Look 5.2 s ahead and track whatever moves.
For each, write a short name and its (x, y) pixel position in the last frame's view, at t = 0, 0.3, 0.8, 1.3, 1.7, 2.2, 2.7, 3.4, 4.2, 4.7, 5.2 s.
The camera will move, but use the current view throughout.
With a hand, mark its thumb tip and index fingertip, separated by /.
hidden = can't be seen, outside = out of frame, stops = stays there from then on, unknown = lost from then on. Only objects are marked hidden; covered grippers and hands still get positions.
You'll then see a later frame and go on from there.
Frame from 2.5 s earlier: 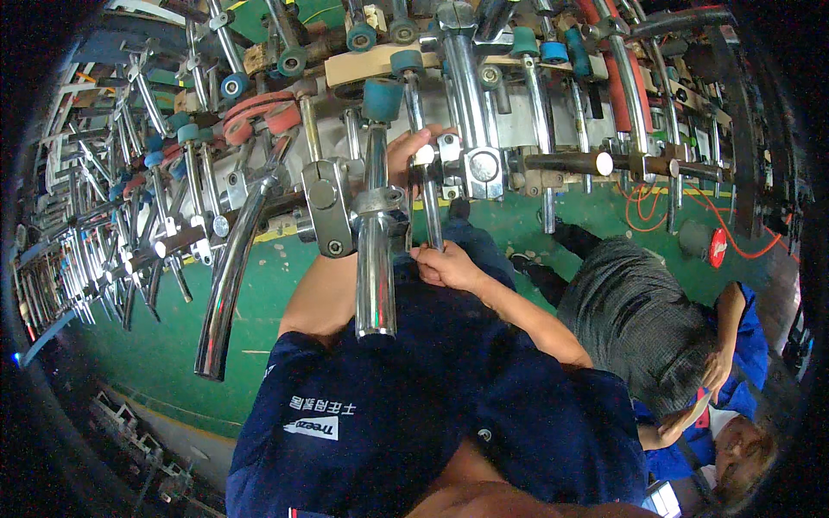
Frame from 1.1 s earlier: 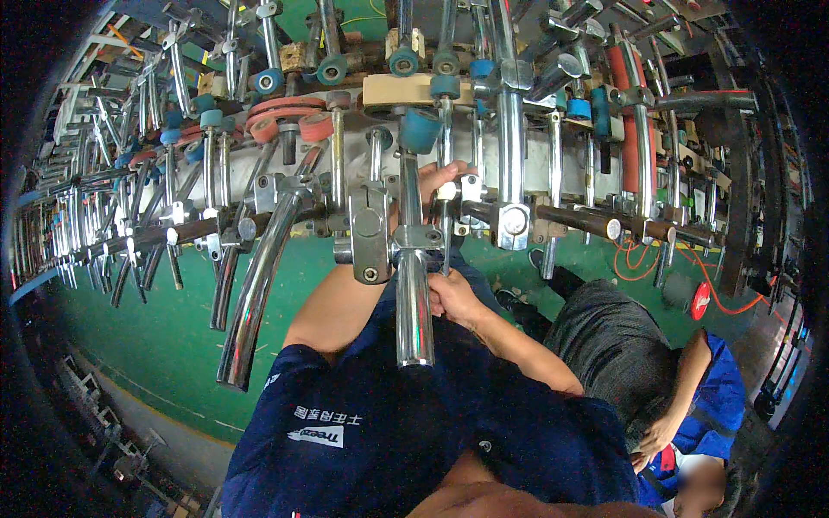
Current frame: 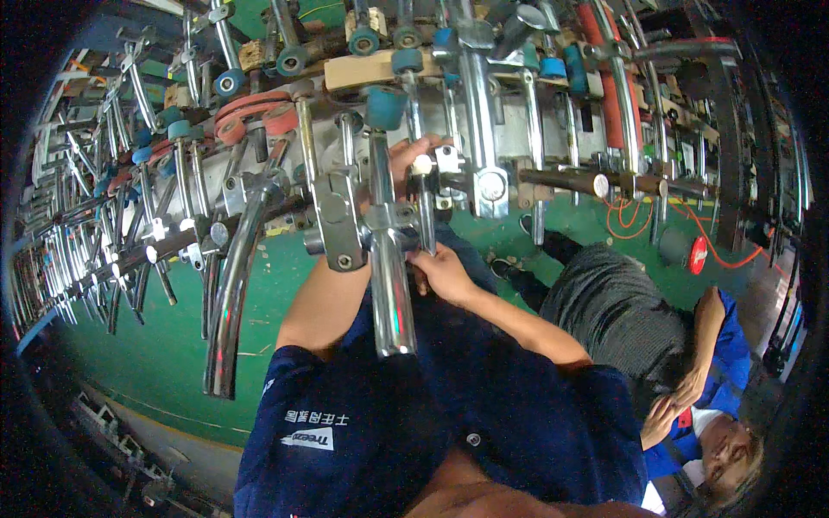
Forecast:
black hex key: hidden hidden hidden hidden (387, 170) (375, 160) (378, 173) (384, 186) (394, 196) (433, 197) (421, 177)
left hand: (428, 144)/(446, 140) (415, 136)/(436, 139) (409, 203)/(401, 182) (405, 215)/(396, 215) (385, 212)/(347, 208) (348, 198)/(328, 174) (368, 210)/(362, 197) (393, 214)/(388, 217) (414, 216)/(403, 237) (433, 248)/(422, 237) (411, 215)/(431, 236)
right hand: (408, 253)/(412, 262) (414, 242)/(413, 255) (420, 223)/(409, 253) (424, 223)/(414, 252) (419, 222)/(413, 256) (414, 224)/(409, 251) (421, 226)/(416, 251) (419, 227)/(414, 254) (421, 227)/(409, 247) (430, 217)/(440, 224) (425, 194)/(438, 205)

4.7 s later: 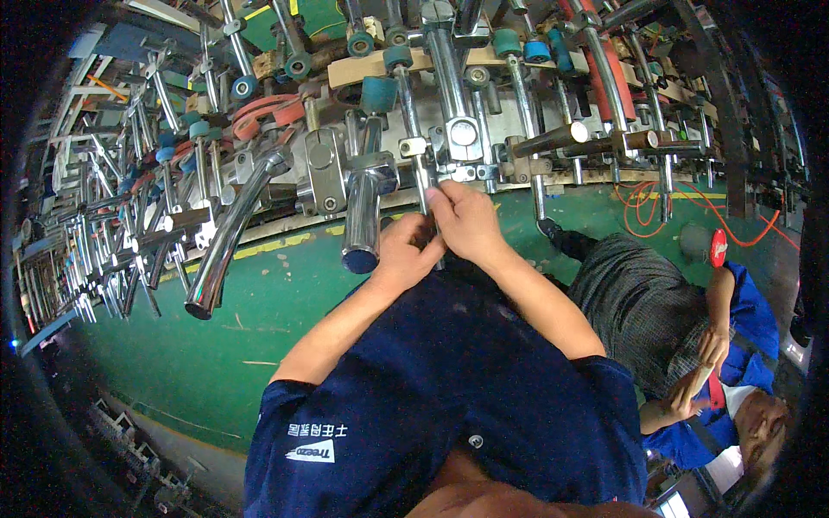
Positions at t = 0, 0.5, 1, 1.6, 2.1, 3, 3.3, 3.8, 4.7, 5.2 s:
chrome rod with small teal roller: (416, 149) (417, 147) (415, 146) (413, 146) (417, 142) (407, 144) (415, 147) (397, 167) (383, 161) (385, 163)
black hex key: (433, 179) (420, 161) (421, 159) (409, 166) hidden hidden (455, 208) (444, 236) (419, 224) (425, 233)
left hand: (436, 229)/(425, 218) (414, 200)/(435, 219) (415, 199)/(438, 220) (417, 206)/(438, 215) (408, 206)/(438, 214) (413, 202)/(433, 203) (418, 156)/(418, 152) (399, 107)/(387, 86) (377, 94)/(375, 84) (379, 98)/(370, 92)
right hand: (428, 194)/(440, 202) (423, 173)/(438, 185) (422, 171)/(437, 185) (406, 169)/(415, 184) (411, 165)/(398, 180) (398, 203)/(409, 218) (451, 224)/(458, 236) (434, 236)/(439, 251) (403, 240)/(406, 246) (404, 246)/(404, 245)

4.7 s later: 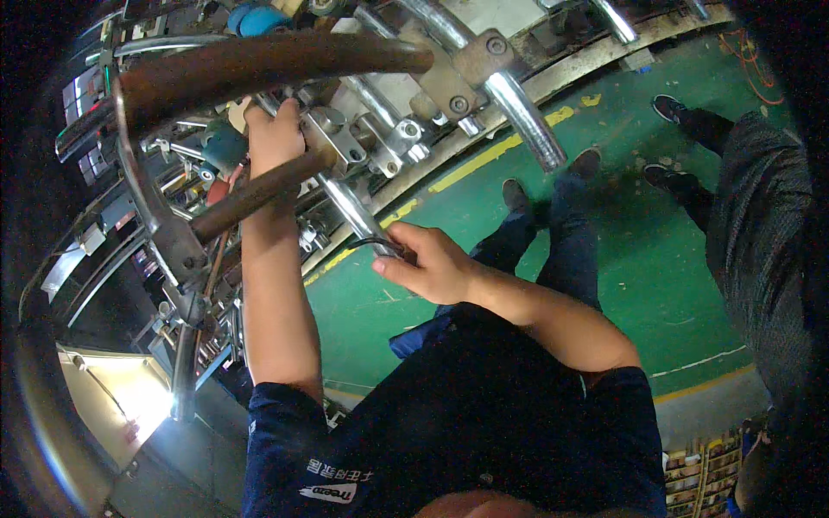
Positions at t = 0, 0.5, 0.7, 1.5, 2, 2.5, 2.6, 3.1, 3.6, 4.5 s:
chrome rod with small teal roller: (321, 179) (324, 184) (318, 182) (314, 194) (325, 175) (306, 210) (308, 215) (359, 161) (352, 165) (353, 181)
black hex key: (378, 243) (373, 264) (371, 262) (363, 243) (388, 223) (413, 203) (412, 204) (429, 137) (408, 139) hidden
left hand: (286, 105)/(285, 92) (282, 113)/(277, 110) (287, 133)/(273, 109) (274, 156)/(260, 125) (320, 93)/(295, 99) (317, 90)/(313, 96) (310, 83)/(310, 86) (332, 84)/(308, 94) (323, 92)/(298, 103) (318, 87)/(334, 87)
right hand: (378, 265)/(395, 262) (374, 276)/(384, 268) (373, 283)/(372, 268) (367, 281)/(370, 270) (382, 237)/(383, 234) (399, 239)/(398, 237) (396, 243)/(398, 239) (438, 150)/(463, 166) (419, 147)/(442, 178) (389, 181)/(391, 203)

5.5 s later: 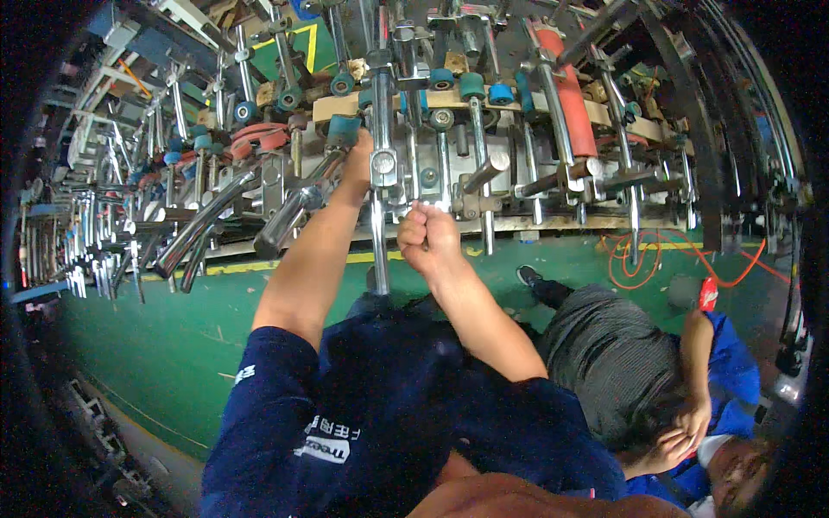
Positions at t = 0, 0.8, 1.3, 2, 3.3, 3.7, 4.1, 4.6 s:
chrome rod with small teal roller: (377, 197) (370, 181) (389, 188) (390, 188) (407, 183) (402, 190) (407, 189) (407, 184)
black hex key: hidden (460, 273) (439, 304) (429, 291) (427, 154) (416, 165) (420, 165) (411, 161)
left hand: (386, 154)/(373, 145) (296, 89)/(305, 73) (387, 89)/(377, 100) (389, 92)/(378, 94) (392, 279)/(391, 262) (400, 280)/(396, 278) (404, 281)/(401, 278) (403, 280)/(402, 275)
right hand: (423, 199)/(428, 211) (446, 280)/(444, 281) (424, 303)/(422, 306) (414, 292)/(420, 291) (453, 140)/(443, 137) (448, 151)/(431, 145) (453, 155)/(448, 153) (443, 149)/(412, 141)

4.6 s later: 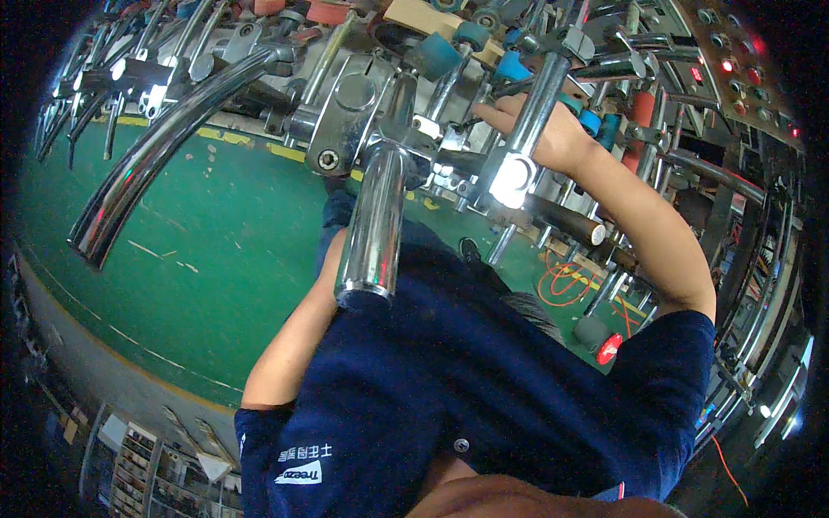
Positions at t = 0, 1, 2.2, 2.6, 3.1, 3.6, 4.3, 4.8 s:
chrome rod with small teal roller: (425, 127) (430, 125) (415, 135) (421, 128) (430, 114) (432, 114) (421, 144) (427, 130)
black hex key: (466, 123) (471, 134) (464, 142) (480, 133) (474, 125) (471, 123) (485, 110) (495, 102)
left hand: (389, 240)/(386, 231) (394, 235)/(394, 221) (394, 221)/(383, 223) (398, 221)/(391, 218) (397, 227)/(376, 201) (460, 181)/(470, 141) (475, 124)/(460, 117) (473, 132)/(455, 124)
right hand: (507, 132)/(482, 106) (508, 161)/(498, 142) (482, 159)/(478, 168) (505, 155)/(502, 142) (507, 136)/(496, 119) (508, 132)/(489, 110) (511, 132)/(505, 116) (521, 97)/(523, 85)

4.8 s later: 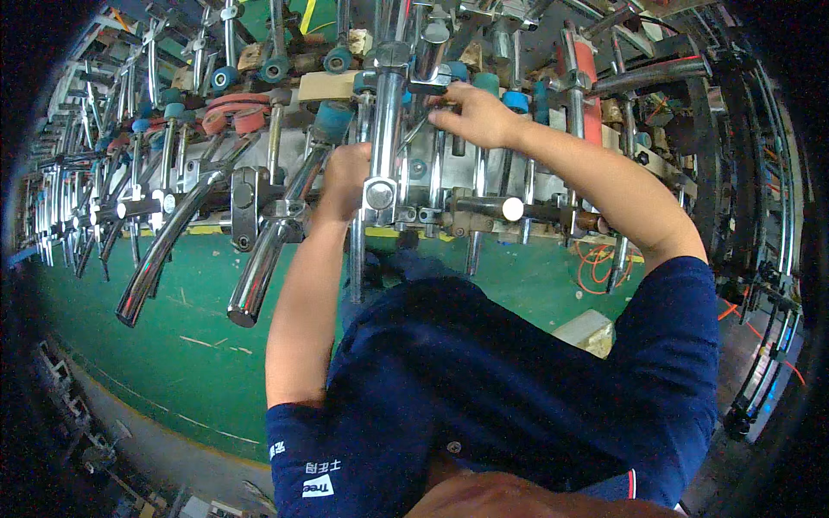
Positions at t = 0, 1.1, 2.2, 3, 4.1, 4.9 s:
left hand: (402, 165)/(388, 164) (366, 245)/(375, 258) unknown
right hand: (432, 114)/(436, 100) (432, 141)/(457, 126) (443, 140)/(450, 133) (430, 143)/(440, 133) (408, 151)/(418, 139) (441, 124)/(435, 114)

